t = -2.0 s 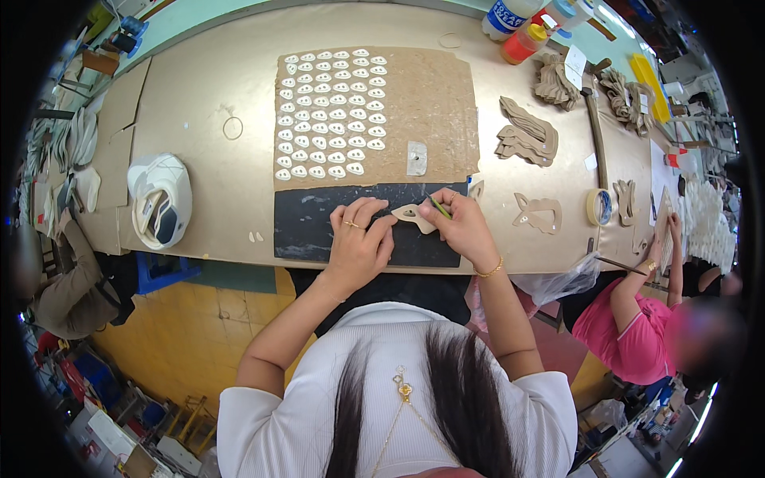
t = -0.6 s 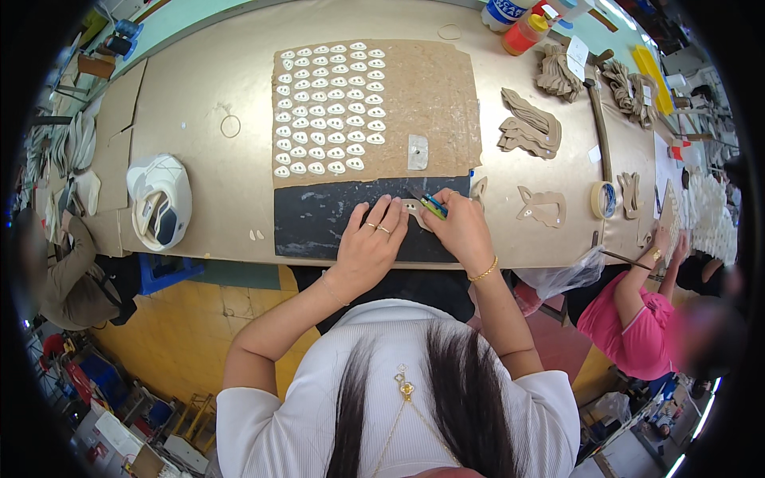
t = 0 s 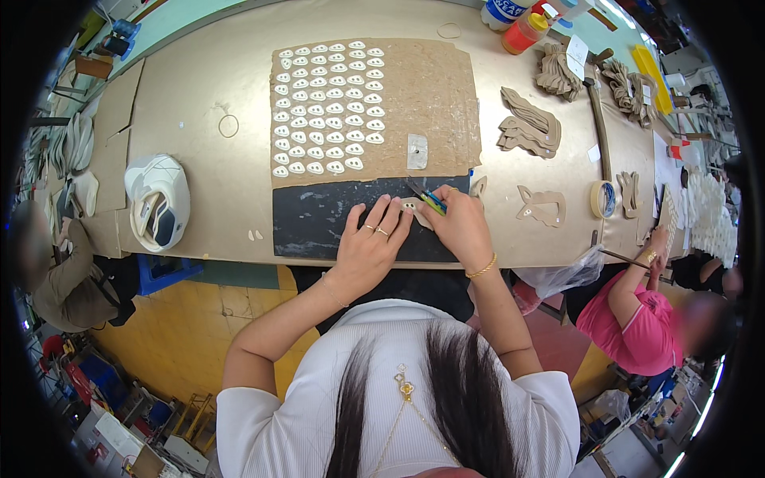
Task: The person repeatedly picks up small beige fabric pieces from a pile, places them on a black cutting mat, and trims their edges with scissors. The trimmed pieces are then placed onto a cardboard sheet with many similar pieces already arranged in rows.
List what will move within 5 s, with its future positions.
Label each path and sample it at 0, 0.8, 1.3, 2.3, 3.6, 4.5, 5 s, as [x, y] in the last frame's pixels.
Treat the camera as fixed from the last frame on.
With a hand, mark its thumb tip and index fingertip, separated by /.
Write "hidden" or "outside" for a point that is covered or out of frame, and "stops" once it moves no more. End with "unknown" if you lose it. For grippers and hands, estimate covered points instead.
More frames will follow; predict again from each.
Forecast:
thread snips with green and blue handle: [428, 198] [497, 169] [495, 131] [479, 129] [423, 218] [456, 188] [493, 147]
cardboard sheet with rows of white pieces: [375, 111] [375, 111] [375, 109] [338, 106] stops
curved beige fabric strip: [428, 220] [445, 204] [450, 205] [445, 206] [416, 214] [438, 219] [451, 206]
small pale rubber block: hidden hidden hidden [444, 133] [402, 209] [422, 191] [464, 149]
left hand: [394, 236]/[405, 211] [393, 242]/[413, 211] [394, 241]/[410, 215] [398, 218]/[391, 175] [395, 239]/[400, 215] [399, 247]/[408, 217] [396, 248]/[408, 222]
right hand: [419, 204]/[433, 203] [476, 159]/[481, 155] [482, 133]/[478, 145] [448, 131]/[456, 139] [418, 216]/[417, 208] [428, 189]/[441, 188] [464, 148]/[477, 155]

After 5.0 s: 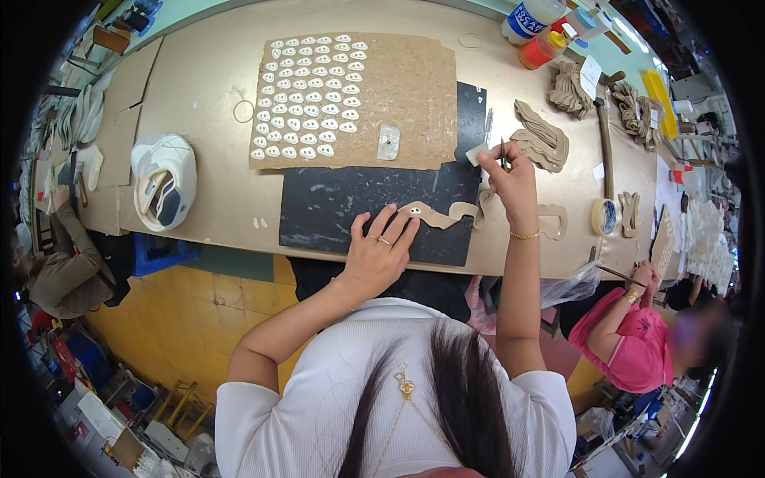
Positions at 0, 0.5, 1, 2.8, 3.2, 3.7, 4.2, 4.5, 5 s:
thread snips with green and blue handle: [503, 157] [431, 198] [438, 213] [513, 129] [509, 107] [488, 209] [507, 239] [547, 247] [571, 229]
curved beige fabric strip: [458, 210] [430, 221] [429, 215] [457, 218] [457, 215] [457, 215] [473, 243] [523, 232] [549, 237]
small pale rubber block: [476, 155] [415, 207] [420, 201] [493, 124] [483, 108] stops
left hand: [400, 248]/[415, 223] [401, 246]/[408, 220] [402, 247]/[408, 221] [400, 252]/[416, 228] [398, 246]/[411, 215] [391, 232]/[407, 210] [387, 229]/[403, 208] [389, 230]/[404, 207] [433, 211]/[439, 171]
right hand: [476, 155]/[487, 162] [414, 206]/[425, 194] [423, 206]/[433, 203] [490, 127]/[499, 136] [479, 105]/[514, 95] [468, 212]/[474, 202] [486, 241]/[484, 233] [527, 237]/[530, 226] [560, 225]/[567, 217]

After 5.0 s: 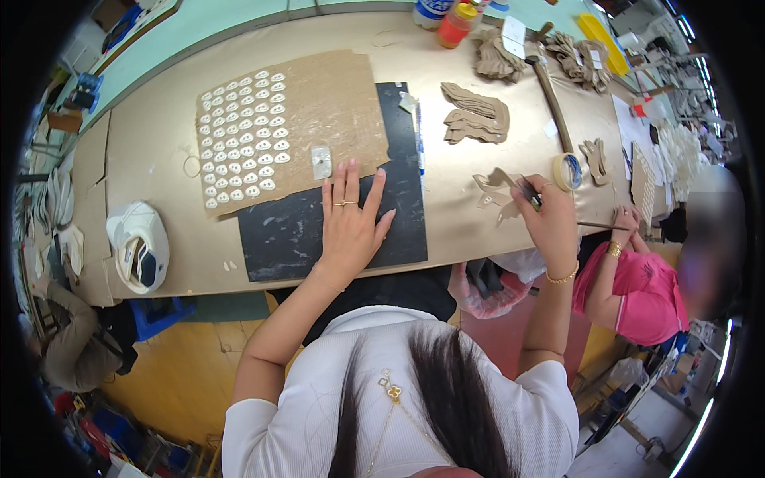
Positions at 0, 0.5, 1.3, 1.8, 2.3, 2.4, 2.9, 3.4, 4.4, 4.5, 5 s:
thread snips with green and blue handle: [530, 194] [539, 198] [463, 141] [383, 139] [307, 145] [319, 150] [360, 167] [403, 187] [399, 225] [401, 222] [383, 224]
small white two-hole piece: [282, 158] [282, 158] [282, 158] [284, 161] [303, 159] [313, 168] [376, 203] stops
left hand: [387, 214]/[380, 174] [379, 236]/[374, 198] [362, 233]/[350, 197] [373, 229]/[352, 191] [378, 226]/[363, 192] [378, 226]/[365, 192] [360, 218]/[350, 191] [376, 213]/[372, 195] [358, 205]/[376, 202] [355, 210]/[370, 203] [359, 243]/[369, 214]
right hand: [516, 193]/[522, 183] [522, 189]/[522, 191] [449, 146]/[454, 130] [297, 150]/[296, 151] [315, 141]/[304, 142] [331, 150]/[314, 149] [398, 189]/[393, 189] [416, 189]/[402, 186] [376, 219]/[376, 192] [383, 214]/[377, 193] [384, 216]/[365, 205]

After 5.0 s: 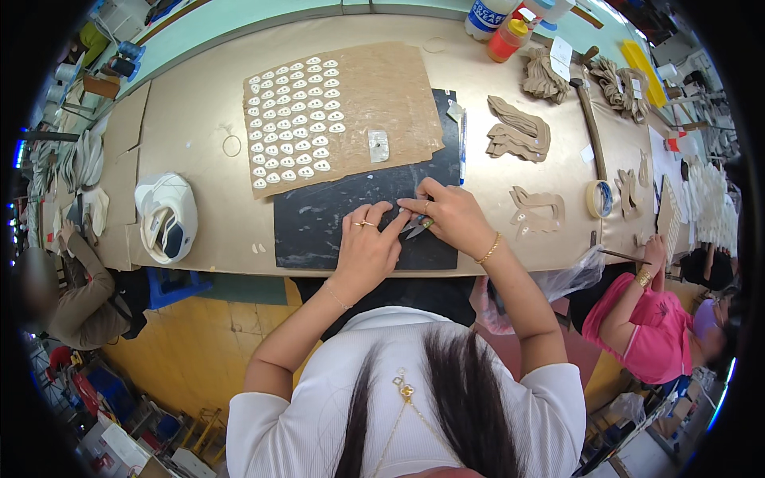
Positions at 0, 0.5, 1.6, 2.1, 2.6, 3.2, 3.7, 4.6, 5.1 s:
thread snips with green and blue handle: [418, 225] [517, 153] [432, 216] [432, 210] [431, 207] [438, 206] [433, 203] [431, 200] [432, 194]
curved beige fabric strip: hidden [508, 138] [426, 226] [425, 225] [427, 225] [434, 224] stops
left hand: [392, 240]/[406, 213] [400, 228]/[403, 211] [384, 234]/[383, 218] [386, 237]/[394, 217] [389, 238]/[401, 214] stops
right hand: [420, 217]/[403, 204] [511, 155]/[505, 136] [415, 217]/[424, 214] [412, 210]/[427, 210] [413, 209]/[427, 209] [421, 212]/[435, 207] [421, 210]/[435, 210] [418, 211]/[434, 204] [417, 207]/[435, 194]

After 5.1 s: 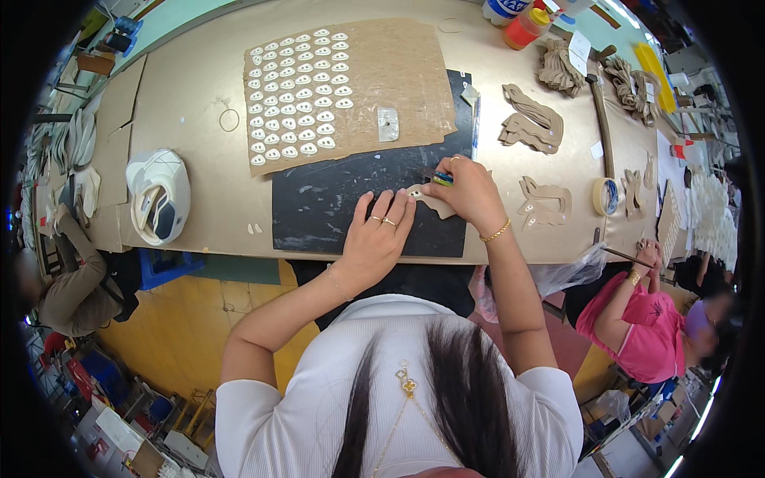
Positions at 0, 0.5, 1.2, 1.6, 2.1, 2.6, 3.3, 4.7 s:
thread snips with green and blue handle: [439, 178] [436, 181] [477, 174] [473, 198] [477, 235] [488, 241] [499, 241] [501, 246]
curved beige fabric strip: [443, 209] [443, 212] [453, 204] [452, 207] [446, 233] [455, 239] [468, 244] [471, 244]
small white two-hole piece: [416, 192] [416, 194] [416, 194] [416, 194] hidden hidden [452, 230] hidden
left hand: [400, 228]/[408, 199] [402, 228]/[409, 204] [405, 226]/[416, 210] [402, 225]/[417, 204] [399, 220]/[420, 199] [412, 239]/[429, 213] [426, 256]/[448, 236] [429, 254]/[450, 232]
right hand: [422, 191]/[441, 178] [420, 193]/[438, 181] [451, 174]/[459, 171] [460, 206]/[468, 197] [459, 249]/[448, 233] [463, 251]/[467, 239] [484, 244]/[485, 238] [488, 249]/[492, 240]

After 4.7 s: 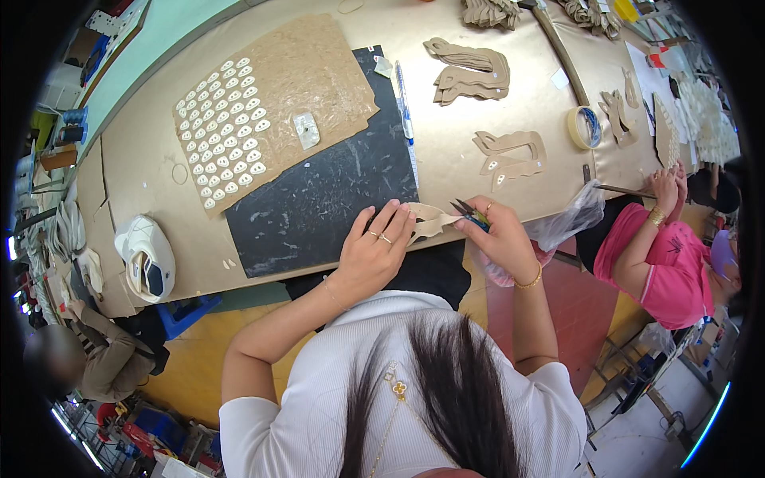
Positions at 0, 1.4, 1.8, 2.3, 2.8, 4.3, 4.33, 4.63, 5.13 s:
thread snips with green and blue handle: [472, 215] [441, 193] [437, 192] [446, 183] [479, 204] [549, 155] [548, 155] [555, 139] [456, 103]
cardboard sheet with rows of white pieces: [273, 110] [273, 110] [273, 110] [273, 110] [273, 110] [298, 116] [299, 117] [303, 112] [296, 114]
curved beige fabric strip: [438, 221] [432, 225] [433, 228] [437, 225] [443, 223] [511, 149] [510, 149] [513, 142] [526, 140]
left hand: [397, 242]/[411, 215] [400, 249]/[412, 220] [403, 247]/[413, 220] [403, 246]/[417, 215] [402, 238]/[418, 212] [205, 189]/[203, 172] [205, 189]/[203, 172] [202, 185]/[205, 169] [354, 227]/[323, 185]
right hand: [458, 222]/[461, 211] [421, 208]/[435, 197] [422, 206]/[438, 200] [430, 194]/[444, 181] [462, 208]/[466, 193] [528, 148]/[531, 148] [527, 149]/[531, 148] [539, 136]/[541, 140] [437, 105]/[441, 86]

